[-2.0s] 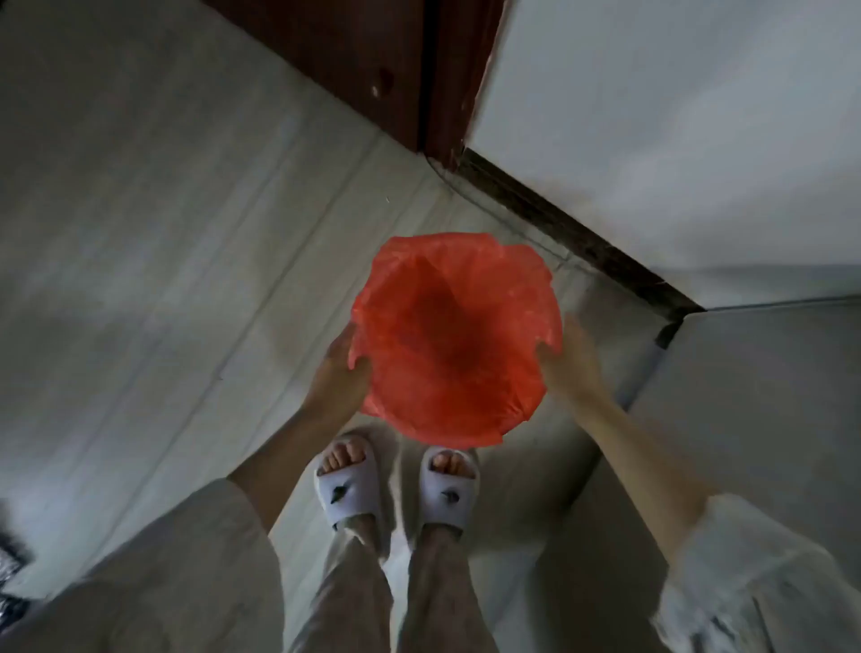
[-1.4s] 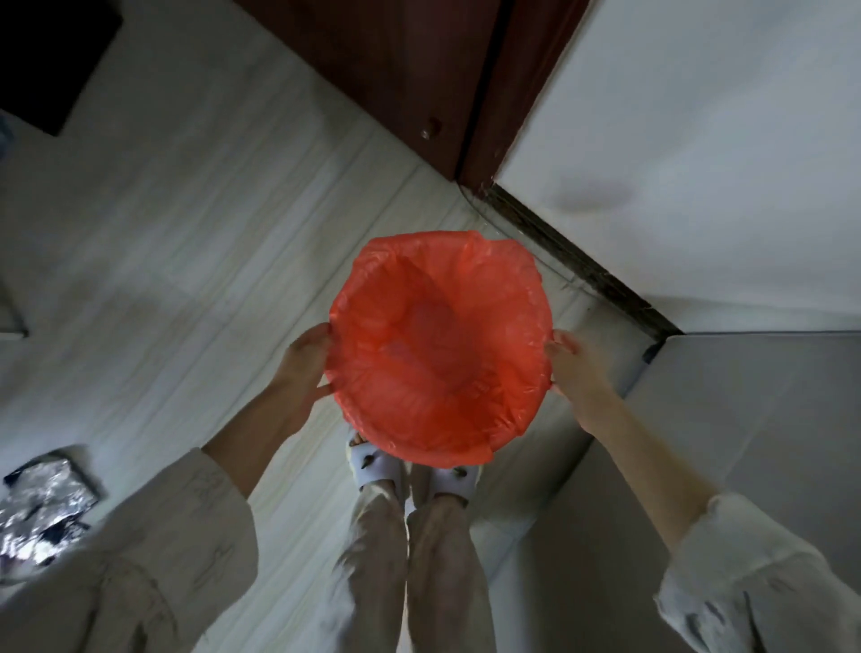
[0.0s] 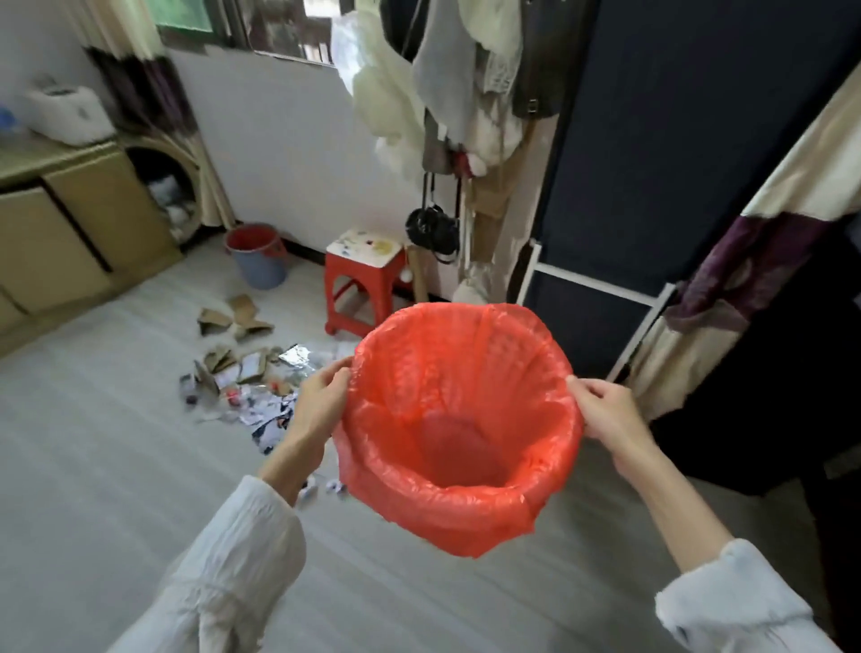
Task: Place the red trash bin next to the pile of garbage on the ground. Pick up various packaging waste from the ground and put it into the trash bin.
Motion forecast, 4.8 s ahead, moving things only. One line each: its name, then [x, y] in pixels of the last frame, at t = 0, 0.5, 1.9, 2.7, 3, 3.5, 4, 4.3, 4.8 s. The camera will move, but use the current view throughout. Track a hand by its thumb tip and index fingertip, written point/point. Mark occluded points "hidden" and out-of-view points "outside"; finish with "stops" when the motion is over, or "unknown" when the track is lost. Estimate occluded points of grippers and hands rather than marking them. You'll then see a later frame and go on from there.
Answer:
red trash bin with red liner: [457, 420] [335, 284] [288, 327] [315, 357] stops
left hand: [346, 369]/[363, 353] [247, 250]/[262, 240] [251, 310]/[258, 303] [283, 349]/[286, 342] [283, 350]/[290, 344] [288, 373]/[296, 367] [305, 425]/[318, 419] [310, 441]/[325, 431] [312, 424]/[323, 418]
right hand: [561, 373]/[553, 388] [408, 237]/[402, 252] [325, 321]/[330, 325] [346, 351]/[345, 354] [339, 354]/[341, 353] [327, 382]/[334, 377] [342, 416]/[346, 416] [343, 412]/[352, 410] [343, 417]/[344, 418]

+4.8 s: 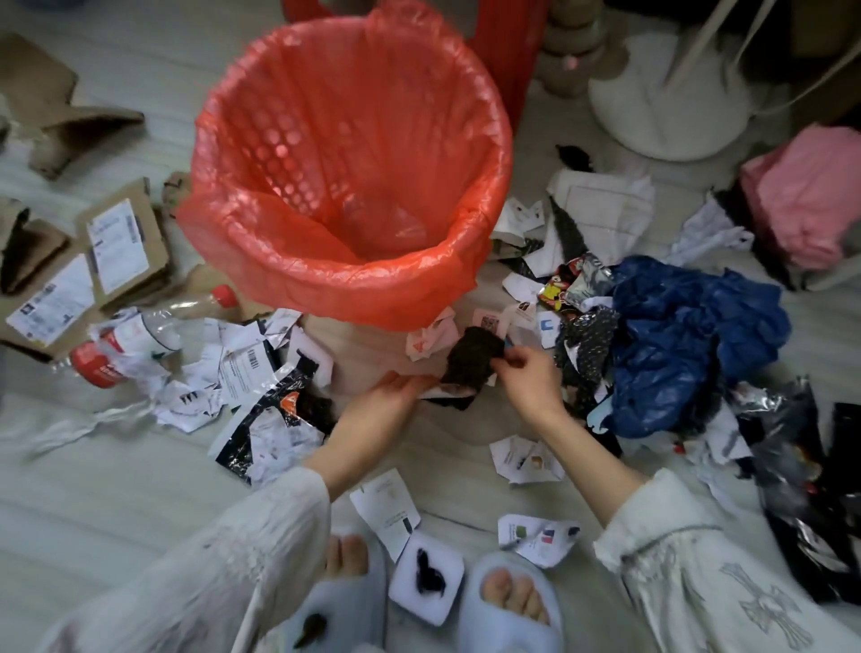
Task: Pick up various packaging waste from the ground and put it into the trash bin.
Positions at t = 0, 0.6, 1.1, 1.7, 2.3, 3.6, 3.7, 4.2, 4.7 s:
short black wrapper piece: [472, 358] [456, 164] [375, 203] [375, 203] [375, 203] [375, 203] [375, 203] hidden hidden
small blue and white packet: [444, 390] [393, 185] [397, 220] [368, 244] [368, 244] [368, 244] [368, 244] hidden hidden
pinkish paper scrap: [432, 337] [432, 337] [432, 337] [432, 337] [423, 374] [444, 390] [456, 377] [346, 121] hidden
bunch of paper scraps and dark wrapper: [518, 324] [518, 324] [518, 324] [522, 322] [490, 370] [516, 361] [529, 350] [456, 99] [372, 228]
left hand: [410, 400]/[434, 372] [317, 212]/[326, 176] [339, 290]/[362, 212] [436, 360]/[462, 337] [404, 446]/[415, 414] [414, 396]/[434, 388] [422, 384]/[441, 374] [293, 130]/[325, 112] [322, 266]/[349, 235]
right hand: [495, 357]/[493, 354] [503, 165]/[496, 167] [517, 223]/[501, 217] [521, 332]/[539, 304] [481, 408]/[488, 402] [548, 385]/[518, 353] [568, 377]/[538, 337] [515, 118]/[462, 21] [437, 251]/[423, 203]

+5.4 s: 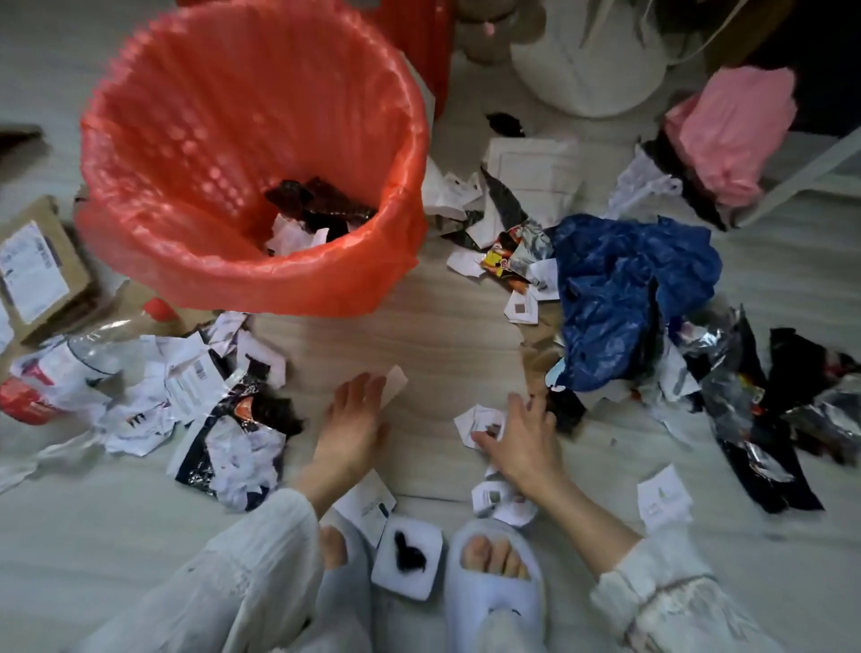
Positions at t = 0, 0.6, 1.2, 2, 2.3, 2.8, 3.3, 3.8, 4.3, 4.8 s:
small paper tag: [391, 385] [395, 412] [353, 265] hidden hidden hidden hidden hidden hidden hidden
folded white printed paper scraps: [480, 427] [465, 429] [430, 261] hidden hidden hidden hidden hidden hidden hidden
flat white paper label: [366, 505] [366, 505] [366, 505] [366, 505] [366, 505] [372, 507] [389, 423] [185, 197] hidden hidden
crumpled white paper with colored icons: [503, 501] [503, 501] [503, 501] [503, 501] [503, 501] [482, 493] [449, 402] [278, 180] hidden hidden
left hand: [378, 426]/[377, 378] [380, 417]/[374, 417] [323, 287]/[330, 290] [331, 377]/[353, 366] [371, 458]/[389, 430] [349, 484]/[362, 452] [365, 406]/[364, 401] [206, 214]/[196, 194] [376, 414]/[388, 399] [410, 540]/[420, 501]
right hand: [476, 428]/[511, 399] [466, 424]/[479, 403] [438, 231]/[449, 247] [483, 354]/[484, 341] [512, 463]/[528, 439] [517, 485]/[519, 468] [479, 386]/[480, 381] [344, 153]/[377, 142] [454, 354]/[448, 350] [482, 451]/[485, 420]

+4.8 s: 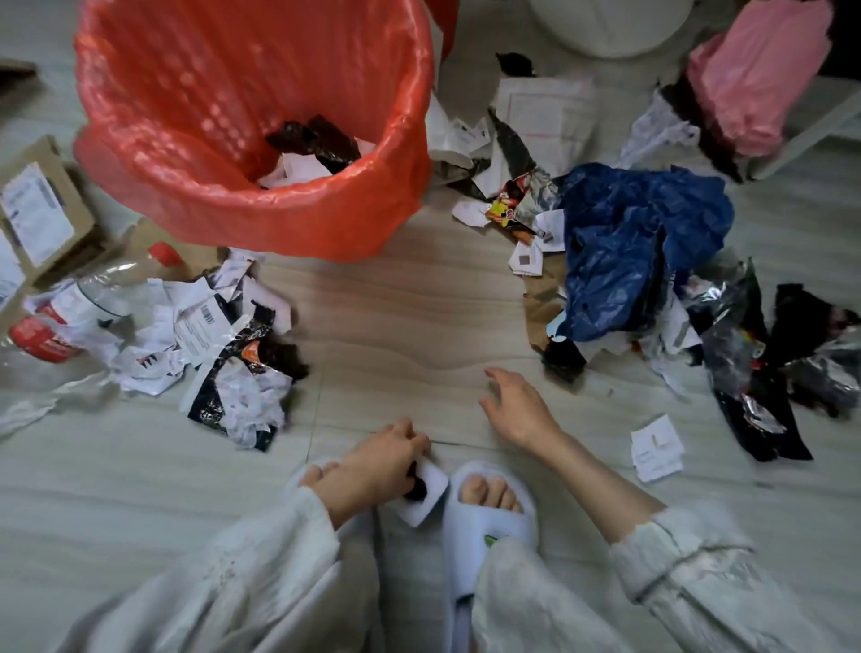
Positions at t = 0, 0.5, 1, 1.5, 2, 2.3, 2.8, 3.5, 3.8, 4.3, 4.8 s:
white square box with black mark: [418, 489] [408, 406] [412, 386] [315, 180] [301, 175] [295, 172] [286, 169] stops
black and silver foil strip: [562, 358] [556, 356] [529, 341] [479, 200] outside outside outside [271, 69] [319, 121] stops
black wrapper with crumpled white paper: [242, 388] [242, 388] [242, 388] [242, 388] [242, 388] [242, 388] [242, 388] [242, 388] [242, 388] [242, 388] [264, 379]
left hand: [412, 476]/[422, 443] [390, 395]/[388, 368] [391, 372]/[387, 345] [237, 150]/[220, 78] [278, 94]/outside outside outside [235, 57]/[223, 61] [227, 100]/[226, 89] [256, 319]/[275, 307] [277, 390]/[210, 339]
right hand: [483, 396]/[487, 367] [560, 374]/[579, 357] [556, 359]/[558, 350] [600, 136]/[601, 119] outside unknown

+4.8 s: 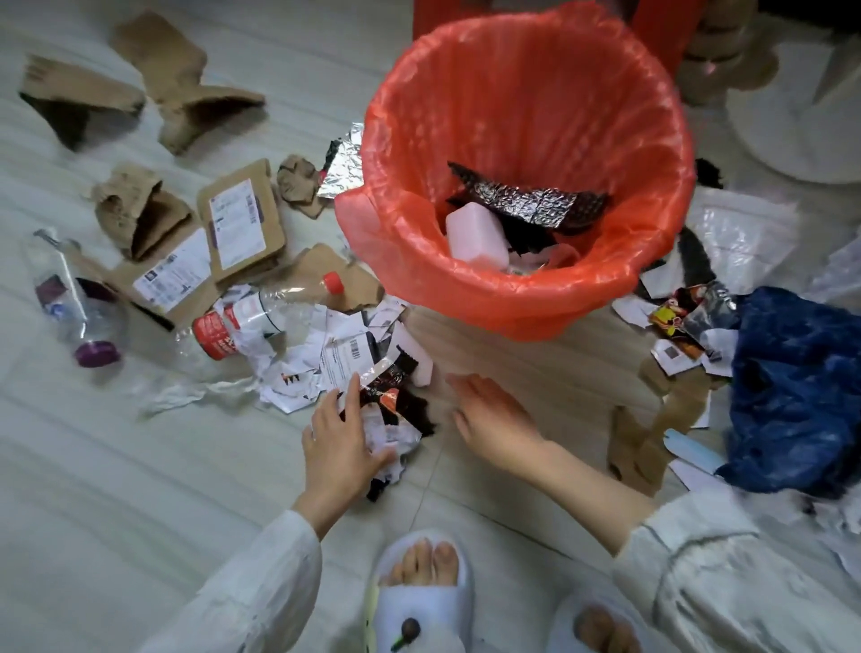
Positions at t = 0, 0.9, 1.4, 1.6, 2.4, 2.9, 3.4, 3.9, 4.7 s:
black wrapper with crumpled white paper: [386, 424] [364, 430] [384, 351] [434, 208] [512, 235] stops
white card packaging: [410, 354] [431, 394] [541, 306] [626, 196] hidden hidden hidden hidden hidden
crumpled black plastic scrap: [414, 411] [396, 417] [377, 435] [377, 435] [377, 435] [377, 435] hidden hidden hidden
blue plastic bag: [796, 384] [796, 384] [796, 384] [796, 384] [796, 384] [796, 384] [852, 381] outside outside
left hand: [400, 442]/[351, 373] [344, 438]/[339, 441] [393, 361]/[371, 358] [445, 178]/[406, 234] [551, 330]/[587, 313] [689, 409]/[714, 403] [751, 408]/[777, 352] unknown
right hand: [456, 407]/[444, 371] [455, 409]/[446, 379] [566, 346]/[556, 286] [642, 235]/[649, 170] [684, 393]/[677, 338] [778, 422]/outside outside unknown

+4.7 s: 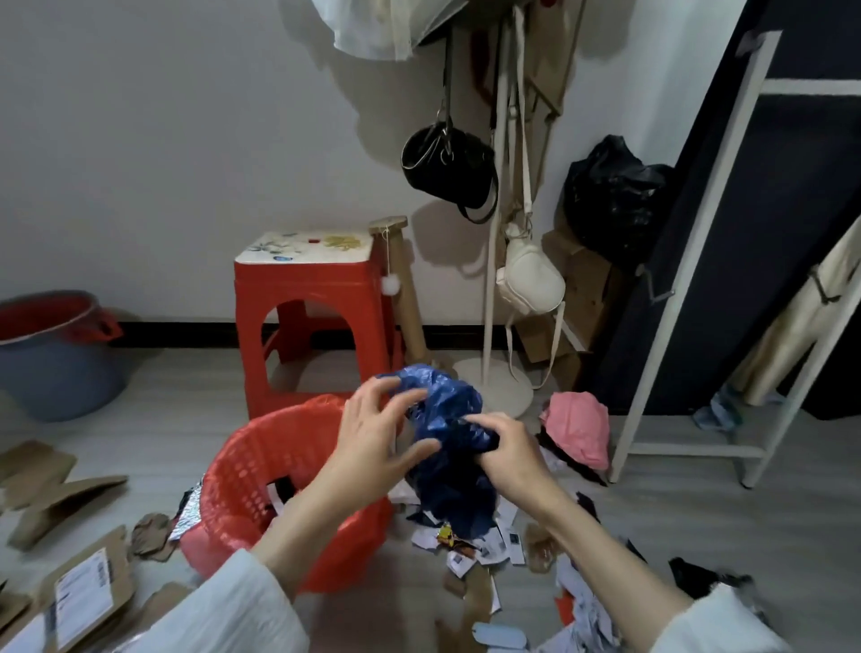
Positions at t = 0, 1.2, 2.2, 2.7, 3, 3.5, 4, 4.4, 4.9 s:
red trash bin with red liner: [289, 491] [289, 491] [289, 496] [360, 557] [348, 571] [323, 560] [306, 527] stops
blue plastic bag: [447, 442] [374, 418] [313, 483] [376, 535] [370, 547] [352, 538] [324, 513] stops
left hand: [448, 431]/[426, 382] [416, 445]/[393, 398] [325, 489]/[327, 455] [373, 573]/[395, 515] [395, 574]/[394, 527] [379, 562]/[378, 526] [419, 471]/[428, 450] [511, 516]/[520, 492] [495, 566]/[500, 520]
right hand: [478, 453]/[451, 417] [407, 430]/[391, 424] [362, 480]/[366, 491] [441, 506]/[445, 516] [447, 515]/[449, 526] [434, 496]/[440, 483] [460, 485]/[467, 478] [552, 523]/[551, 504] [539, 541]/[544, 508]

